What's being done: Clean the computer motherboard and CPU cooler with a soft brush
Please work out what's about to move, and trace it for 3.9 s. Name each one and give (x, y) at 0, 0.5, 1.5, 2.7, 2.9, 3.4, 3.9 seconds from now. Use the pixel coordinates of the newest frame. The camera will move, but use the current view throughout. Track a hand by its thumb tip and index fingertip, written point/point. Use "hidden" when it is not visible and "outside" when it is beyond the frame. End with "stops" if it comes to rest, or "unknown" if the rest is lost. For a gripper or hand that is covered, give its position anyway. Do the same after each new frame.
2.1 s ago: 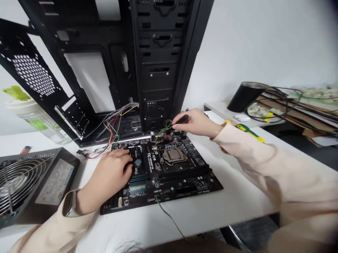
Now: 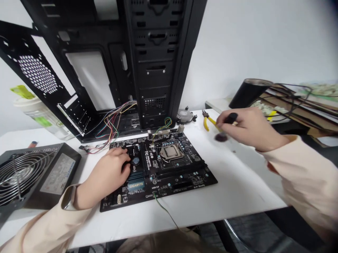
black-handled soft brush: (227, 126) (207, 132) (202, 139) stops
left hand: (127, 162)/(130, 161) (126, 168)/(131, 166) (140, 141)/(134, 130) (135, 143)/(133, 135) (138, 145)/(135, 135) (160, 180)/(160, 156) (155, 180)/(158, 161)
right hand: (220, 125)/(216, 127) (206, 133)/(197, 129) (168, 108)/(174, 89) (178, 113)/(178, 102) (187, 114)/(188, 104) (191, 120)/(188, 112) (186, 131)/(179, 124)

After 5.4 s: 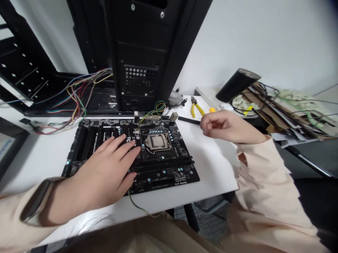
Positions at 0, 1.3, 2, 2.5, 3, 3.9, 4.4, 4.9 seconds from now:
left hand: (132, 167)/(139, 148) (136, 170)/(138, 156) (136, 169)/(138, 159) (136, 169)/(137, 162) stops
right hand: (201, 134)/(207, 134) (131, 189)/(134, 191) (131, 189)/(135, 191) (132, 188)/(136, 192) (132, 188)/(136, 192) stops

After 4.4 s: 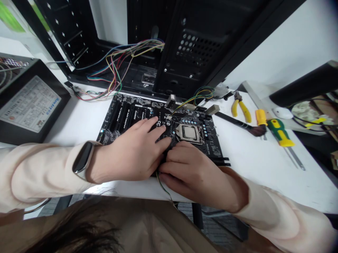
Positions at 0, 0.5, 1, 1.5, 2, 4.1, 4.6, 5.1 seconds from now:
left hand: (162, 155)/(163, 148) (162, 156)/(163, 148) (163, 156)/(162, 149) (162, 155)/(164, 149) (162, 156)/(161, 152) (136, 121)/(136, 97) unknown

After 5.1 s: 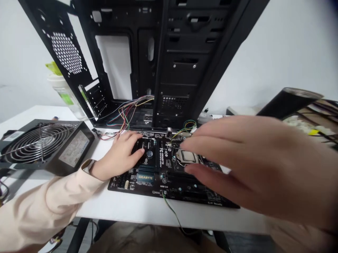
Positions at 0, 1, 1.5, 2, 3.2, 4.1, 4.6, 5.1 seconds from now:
left hand: (142, 148)/(143, 137) (137, 146)/(138, 137) (124, 136)/(116, 130) (126, 134)/(120, 133) (124, 124)/(124, 125) (122, 125)/(124, 126) (123, 126)/(125, 125) (123, 129)/(125, 128)
right hand: (185, 162)/(189, 156) (157, 167)/(158, 162) (138, 135)/(140, 135) (129, 129)/(130, 127) (128, 131)/(125, 128) (130, 131)/(128, 130) (130, 132)/(128, 132) (129, 130)/(131, 134)

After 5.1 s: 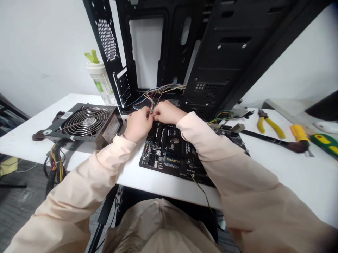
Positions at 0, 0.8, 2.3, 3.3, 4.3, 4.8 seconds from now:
left hand: (150, 116)/(151, 115) (152, 116)/(147, 117) (150, 114)/(146, 115) (152, 111)/(148, 114) (152, 109)/(149, 111) (150, 113)/(145, 113)
right hand: (154, 117)/(156, 122) (154, 120)/(154, 123) (148, 106)/(150, 108) (148, 113)/(151, 114) (150, 113)/(149, 113) (155, 120)/(152, 122)

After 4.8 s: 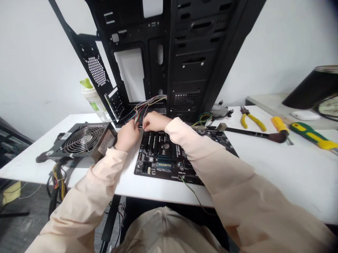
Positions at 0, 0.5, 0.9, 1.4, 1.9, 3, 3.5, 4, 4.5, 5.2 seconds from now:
right hand: (147, 130)/(144, 132) (147, 129)/(144, 132) (145, 130)/(144, 132) (146, 130)/(146, 132) (145, 130)/(145, 132) (145, 129)/(145, 132) (146, 130)/(145, 132) (146, 130)/(144, 131) (144, 131)/(143, 130) (138, 117)/(141, 124)

